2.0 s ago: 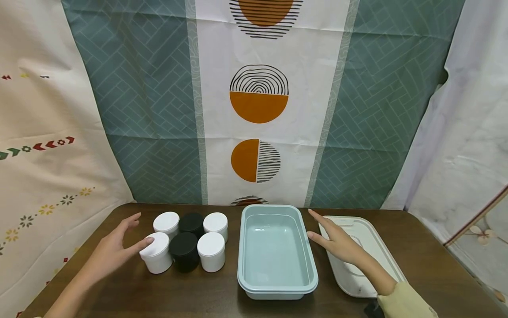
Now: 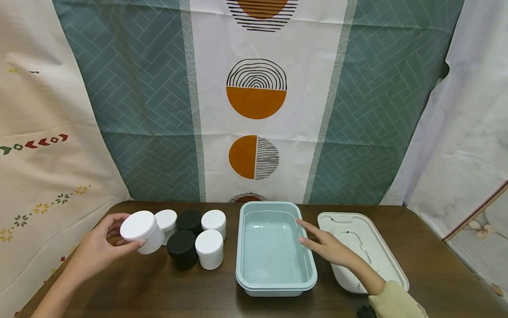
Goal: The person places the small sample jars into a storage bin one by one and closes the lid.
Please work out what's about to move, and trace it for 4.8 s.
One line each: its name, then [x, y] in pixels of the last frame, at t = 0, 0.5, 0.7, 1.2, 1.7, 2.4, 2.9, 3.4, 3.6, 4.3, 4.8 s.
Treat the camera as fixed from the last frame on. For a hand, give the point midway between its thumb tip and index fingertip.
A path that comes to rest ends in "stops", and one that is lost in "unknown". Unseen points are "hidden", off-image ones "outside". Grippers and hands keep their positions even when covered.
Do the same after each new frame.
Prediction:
white sample jar: [143, 232] [174, 219] [192, 216] [235, 220] [268, 236] [285, 260] [289, 264] stops
left hand: [134, 231] [165, 218] [184, 215] [229, 219] [263, 236] [280, 259] [284, 263] [283, 265] [282, 266] [247, 231] [188, 210]

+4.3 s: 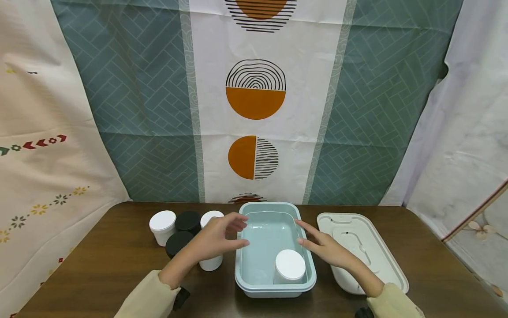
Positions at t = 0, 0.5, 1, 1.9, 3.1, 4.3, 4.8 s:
white sample jar: [164, 227] [164, 227] [164, 227] [162, 228] [162, 206] [231, 221] [258, 241]
left hand: [246, 232] [187, 210] [160, 210] [160, 222] [157, 199] [228, 214] [256, 237]

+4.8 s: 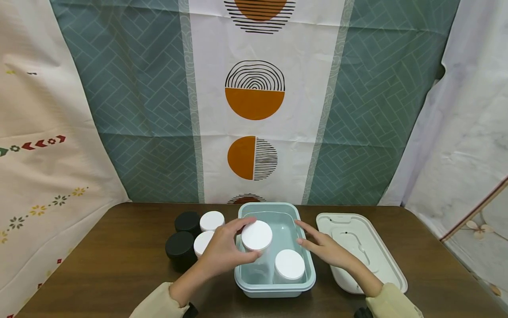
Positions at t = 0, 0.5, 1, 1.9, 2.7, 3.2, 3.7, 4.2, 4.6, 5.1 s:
white sample jar: [257, 240] [260, 261] [260, 264] stops
black sample jar: [180, 251] [180, 251] [180, 251] [180, 251] [180, 251] [180, 251] [181, 249] [180, 245] [178, 234] [193, 216]
left hand: [255, 236] [261, 257] [260, 262] [259, 265] [213, 237] [180, 237] [179, 244] [176, 239] [174, 226] [190, 211]

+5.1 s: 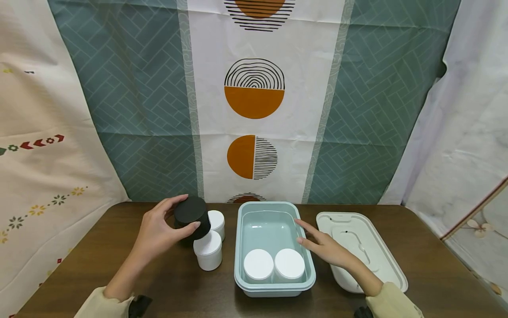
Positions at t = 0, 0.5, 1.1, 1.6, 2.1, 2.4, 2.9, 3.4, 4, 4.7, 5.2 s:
black sample jar: [192, 217] [225, 215] [266, 224] [278, 230] [280, 238] stops
left hand: [190, 211] [222, 209] [265, 217] [277, 224] [279, 232] [279, 235] [278, 234] [272, 230] [221, 213] [183, 215] [184, 222]

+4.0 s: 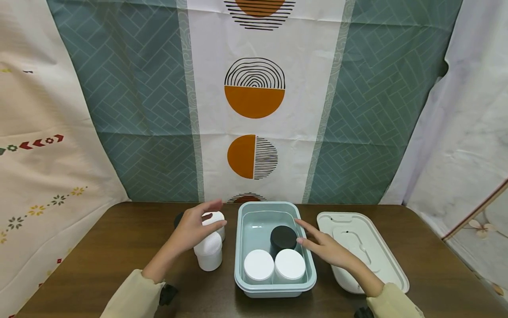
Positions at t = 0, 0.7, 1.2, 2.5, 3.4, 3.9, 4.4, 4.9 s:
black sample jar: [179, 221] [179, 221] [186, 227] [179, 208] [234, 210] [256, 225] [255, 232] [257, 235]
left hand: [221, 213] [183, 215] [184, 222] [176, 200] [231, 203] [253, 218] [254, 228] [255, 231]

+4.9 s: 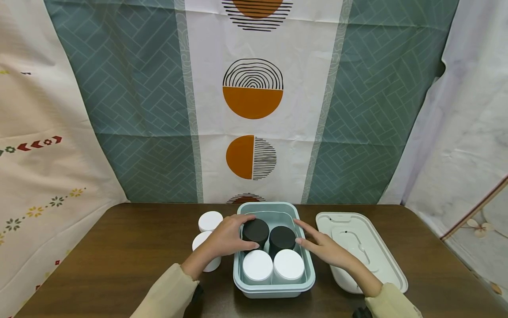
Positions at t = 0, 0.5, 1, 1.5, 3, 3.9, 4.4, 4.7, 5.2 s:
white sample jar: [205, 248] [205, 248] [205, 248] [205, 248] [206, 250] [225, 214] [255, 202] [267, 205] [277, 213]
left hand: [254, 231] [254, 236] [252, 238] [239, 231] [205, 244] [222, 208] [252, 197] [265, 202] [276, 212]

